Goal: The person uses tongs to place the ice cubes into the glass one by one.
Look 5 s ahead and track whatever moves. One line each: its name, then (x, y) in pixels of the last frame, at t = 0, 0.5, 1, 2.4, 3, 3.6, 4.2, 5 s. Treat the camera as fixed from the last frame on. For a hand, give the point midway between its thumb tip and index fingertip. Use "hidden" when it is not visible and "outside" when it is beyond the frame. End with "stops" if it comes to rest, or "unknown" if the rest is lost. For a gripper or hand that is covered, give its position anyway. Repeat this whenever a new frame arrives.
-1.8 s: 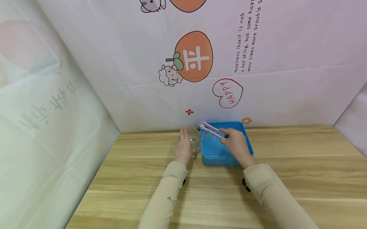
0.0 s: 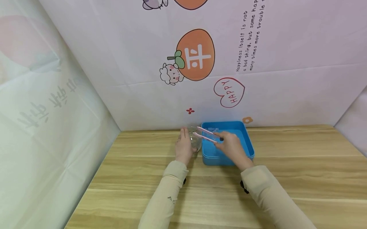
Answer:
pink plastic tongs: (208, 135) (216, 133) (219, 139) (223, 141) (223, 141) (223, 137) (219, 134) (224, 138)
clear ice cube: hidden hidden hidden hidden hidden (214, 134) (221, 149) (221, 149)
right hand: (217, 139) (225, 137) (227, 141) (232, 143) (232, 143) (232, 140) (227, 137) (232, 140)

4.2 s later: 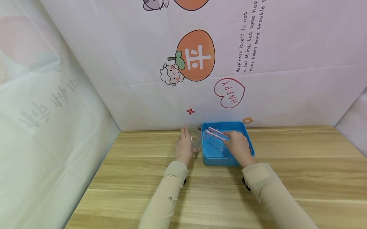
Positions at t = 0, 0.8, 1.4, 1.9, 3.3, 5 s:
pink plastic tongs: (219, 135) (224, 138) (229, 146) (230, 147) (231, 142) (206, 136)
clear ice cube: (221, 149) (221, 149) (221, 149) (220, 147) (220, 140) (195, 134)
right hand: (227, 137) (232, 140) (238, 146) (240, 147) (239, 144) (215, 139)

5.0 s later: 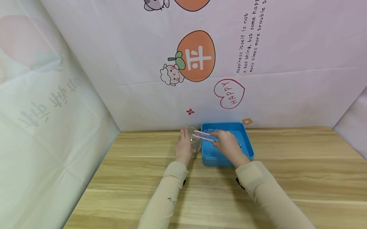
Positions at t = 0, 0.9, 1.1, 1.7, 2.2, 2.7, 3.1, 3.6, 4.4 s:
pink plastic tongs: (206, 136) (212, 129) (216, 130) (222, 138) (222, 140) (221, 141) (221, 141) (222, 139) (225, 135)
clear ice cube: hidden hidden hidden hidden hidden (211, 137) (212, 138) (212, 135) (215, 131)
right hand: (214, 139) (221, 132) (225, 133) (231, 140) (231, 142) (229, 143) (230, 143) (230, 142) (235, 138)

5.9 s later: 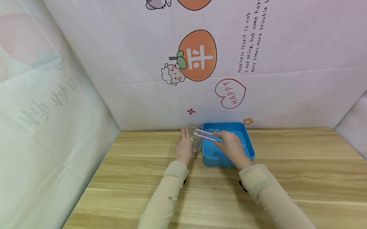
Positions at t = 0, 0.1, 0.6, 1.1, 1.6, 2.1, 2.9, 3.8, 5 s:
pink plastic tongs: (207, 135) (207, 135) (207, 137) (207, 137) (210, 133) (217, 134) (215, 141) (214, 141) (222, 137)
clear ice cube: hidden hidden hidden hidden hidden hidden (206, 138) (206, 137) (211, 132)
right hand: (217, 138) (216, 139) (216, 140) (216, 141) (218, 137) (225, 138) (222, 144) (222, 143) (231, 139)

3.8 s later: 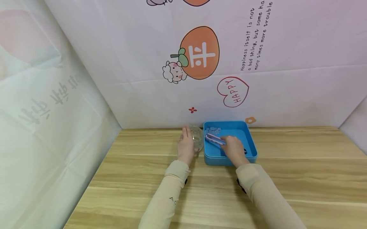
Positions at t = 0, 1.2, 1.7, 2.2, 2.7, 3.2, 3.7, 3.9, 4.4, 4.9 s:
pink plastic tongs: (216, 140) (224, 136) (226, 132) (216, 132) (210, 137) (210, 137) (210, 136) (210, 135) (219, 129) (220, 134)
clear ice cube: (208, 136) (213, 131) (215, 127) (203, 128) (197, 133) (197, 133) hidden hidden hidden hidden
right hand: (225, 142) (234, 139) (235, 135) (225, 136) (219, 140) (219, 140) (219, 140) (219, 138) (228, 132) (229, 137)

